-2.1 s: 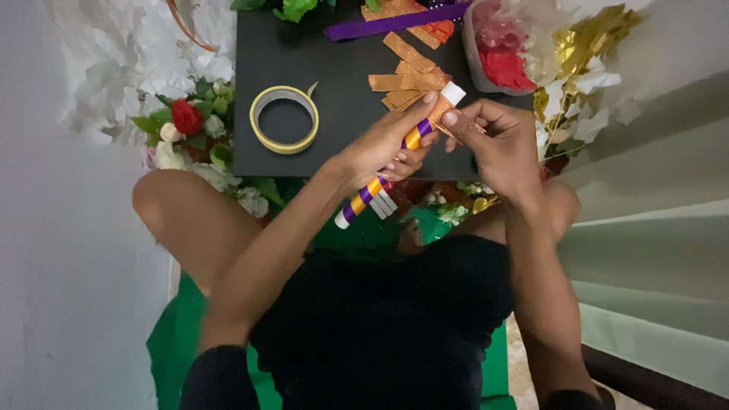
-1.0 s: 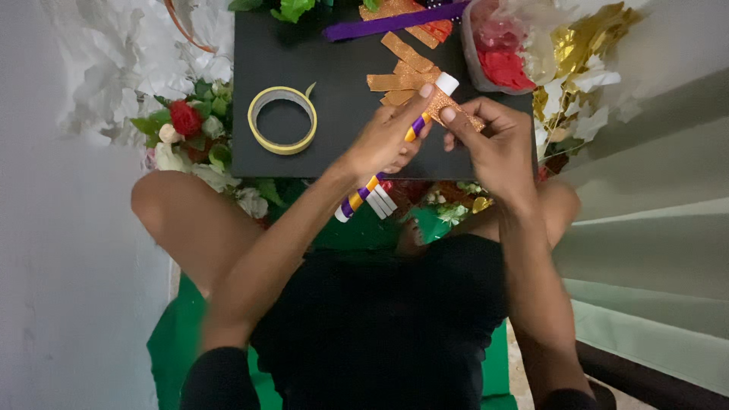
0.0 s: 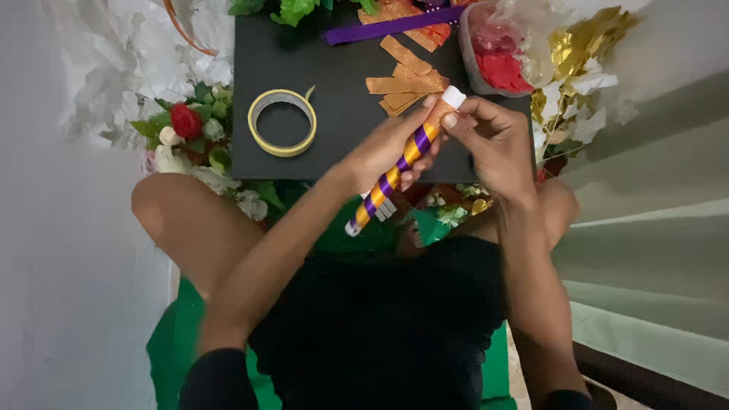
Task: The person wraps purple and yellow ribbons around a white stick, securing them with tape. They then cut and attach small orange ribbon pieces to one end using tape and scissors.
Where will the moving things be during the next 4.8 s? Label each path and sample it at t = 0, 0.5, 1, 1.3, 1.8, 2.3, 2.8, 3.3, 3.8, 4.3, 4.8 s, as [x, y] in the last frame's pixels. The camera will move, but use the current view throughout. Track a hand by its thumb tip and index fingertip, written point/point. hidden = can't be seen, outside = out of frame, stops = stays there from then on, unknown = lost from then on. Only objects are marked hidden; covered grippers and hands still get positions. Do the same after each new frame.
purple and yellow striped stick: [403, 162] [397, 153] [398, 152] [397, 156] [401, 161] [396, 152] [400, 152] [399, 158] [406, 154] [400, 154] [375, 139]
orange glitter ribbon strip: [444, 114] [441, 106] [442, 107] [441, 108] [441, 109] [439, 102] [439, 105] [439, 108] [447, 105] [445, 104] [413, 84]
left hand: [434, 94]/[436, 152] [431, 99]/[427, 139] [425, 84]/[426, 137] [423, 84]/[424, 139] [425, 89]/[432, 153] [434, 98]/[426, 140] [428, 89]/[422, 139] [428, 89]/[422, 145] [437, 101]/[438, 138] [438, 102]/[425, 140] [406, 89]/[408, 125]
right hand: [434, 116]/[434, 120] [437, 112]/[440, 118] [446, 108]/[447, 117] [440, 108]/[441, 119] [442, 111]/[440, 123] [441, 108]/[445, 116] [443, 101]/[444, 116] [439, 108]/[442, 118] [442, 105]/[444, 120] [441, 105]/[447, 119] [442, 111]/[421, 126]

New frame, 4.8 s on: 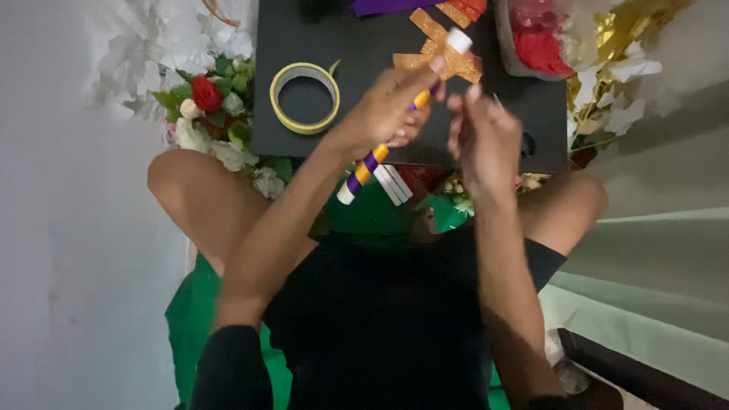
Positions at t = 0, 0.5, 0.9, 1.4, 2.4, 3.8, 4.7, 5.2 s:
purple and yellow striped stick: [402, 117] [378, 98] [380, 99] [405, 122] [416, 134] [369, 91] [380, 103] [396, 122]
orange glitter ribbon strip: [448, 58] [413, 26] [416, 29] [451, 62] [466, 78] [398, 18] [415, 35] hidden
orange glitter ribbon strip: hidden hidden hidden hidden [419, 61] [419, 61] [450, 26] [470, 95]
small tape piece: hidden [368, 167] [367, 169] [463, 96] [466, 86] [399, 20] hidden hidden
left hand: [440, 63]/[438, 104] [405, 37]/[405, 76] [408, 43]/[412, 79] [447, 66]/[436, 106] [460, 80]/[449, 119] [385, 11]/[420, 58] [409, 32]/[418, 73] [437, 59]/[442, 95]
right hand: [475, 90]/[450, 106] [377, 161]/[375, 176] [371, 161]/[373, 172] [472, 99]/[469, 113] [470, 86]/[470, 94] [446, 63]/[445, 53] [456, 12]/[471, 26] [454, 78]/[463, 68]

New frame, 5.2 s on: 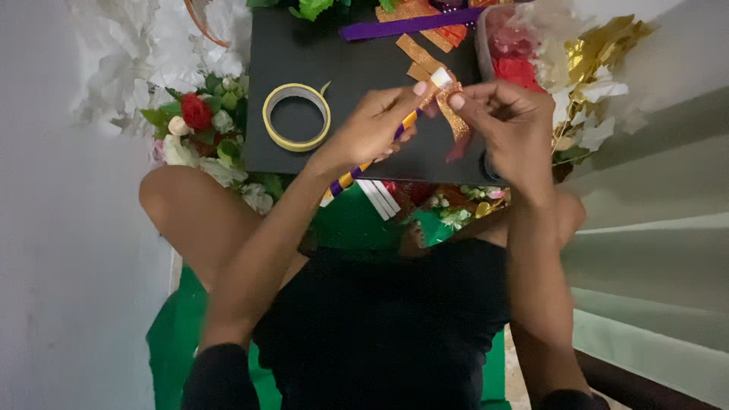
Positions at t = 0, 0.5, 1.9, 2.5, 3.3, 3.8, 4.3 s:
purple and yellow striped stick: [384, 140] [378, 146] [344, 138] [319, 136] [342, 149] [344, 155] [347, 156]
orange glitter ribbon strip: [453, 116] [449, 116] [419, 112] [396, 125] [429, 132] hidden hidden
small tape piece: hidden hidden hidden [337, 177] [455, 126] [437, 131] [441, 129]
left hand: [422, 83]/[427, 115] [429, 88]/[424, 128] [415, 95]/[403, 137] [408, 105]/[399, 137] [431, 129]/[398, 159] [435, 136]/[402, 164] [437, 141]/[406, 170]
right hand: [438, 100]/[446, 91] [447, 101]/[453, 101] [441, 126]/[430, 137] [344, 182]/[341, 185] [460, 121]/[468, 123] [443, 129]/[442, 130] [446, 139]/[441, 109]

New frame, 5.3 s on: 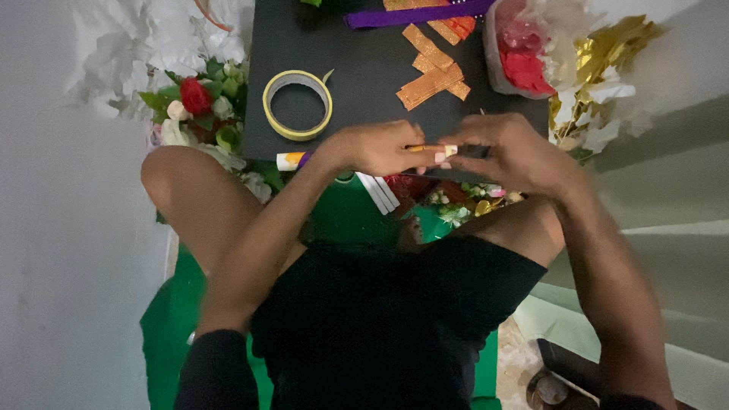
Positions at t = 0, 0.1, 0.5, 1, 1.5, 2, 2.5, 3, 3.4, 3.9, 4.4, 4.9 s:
purple and yellow striped stick: [367, 156] [371, 152] [440, 62] [400, 35] [410, 41] [412, 52] stops
orange glitter ribbon strip: hidden hidden [491, 125] [445, 115] [444, 123] [436, 116] stops
yellow tape roll: [297, 104] [297, 104] [297, 104] [297, 104] [297, 104] [297, 104] [308, 140] [332, 214] [336, 212] [336, 211] [335, 211] [331, 231]
black-handled scissors: [495, 151] [495, 151] [495, 151] [495, 151] [495, 151] [495, 151] [528, 180] [379, 153] [348, 140] [341, 146] [352, 144] [343, 141]
left hand: [440, 154]/[422, 176] [438, 156]/[417, 170] [223, 146]/[217, 146] [211, 258]/[225, 236] [213, 259]/[235, 245] [318, 178]/[276, 155] [337, 147]/[310, 111] [349, 206]/[337, 173] [354, 204]/[341, 174] [352, 204]/[339, 172] [355, 209]/[339, 179] [348, 215]/[340, 192]
right hand: [450, 160]/[434, 143] [452, 160]/[434, 137] [491, 105]/[495, 77] [456, 77]/[459, 79] [461, 102]/[464, 83] [499, 170]/[505, 163] [531, 191]/[512, 201] [381, 167]/[378, 162] [359, 153]/[362, 141] [348, 156]/[357, 147] [363, 157]/[372, 142] [353, 153]/[359, 145]

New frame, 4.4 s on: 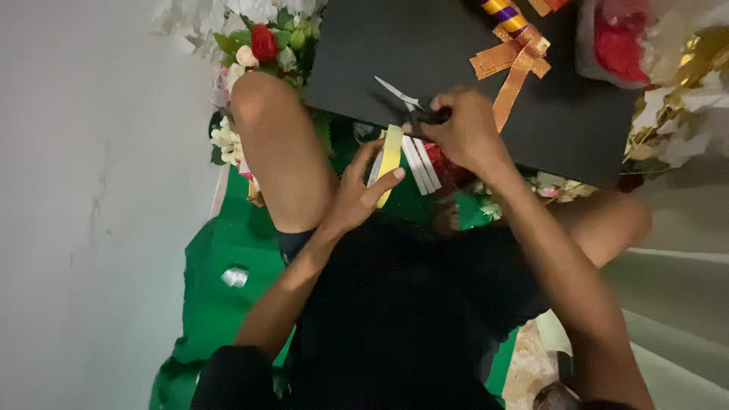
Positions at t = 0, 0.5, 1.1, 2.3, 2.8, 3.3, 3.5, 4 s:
yellow tape roll: [384, 174] [376, 194] [369, 216] [380, 196] [384, 196] [384, 198] stops
black-handled scissors: [415, 107] [405, 103] [405, 103] [442, 151] [440, 147] [438, 145] [438, 145] [444, 148]
left hand: [405, 174]/[392, 143] [397, 180]/[391, 157] [386, 191]/[383, 194] [398, 141]/[409, 148] [397, 142]/[412, 147] [397, 141]/[413, 146] [396, 141]/[413, 147] [399, 148]/[411, 150]
right hand: [420, 125]/[432, 111] [410, 120]/[418, 113] [392, 118]/[433, 124] [448, 165]/[467, 177] [433, 154]/[461, 173] [429, 154]/[458, 170] [429, 156]/[455, 170] [441, 160]/[455, 169]

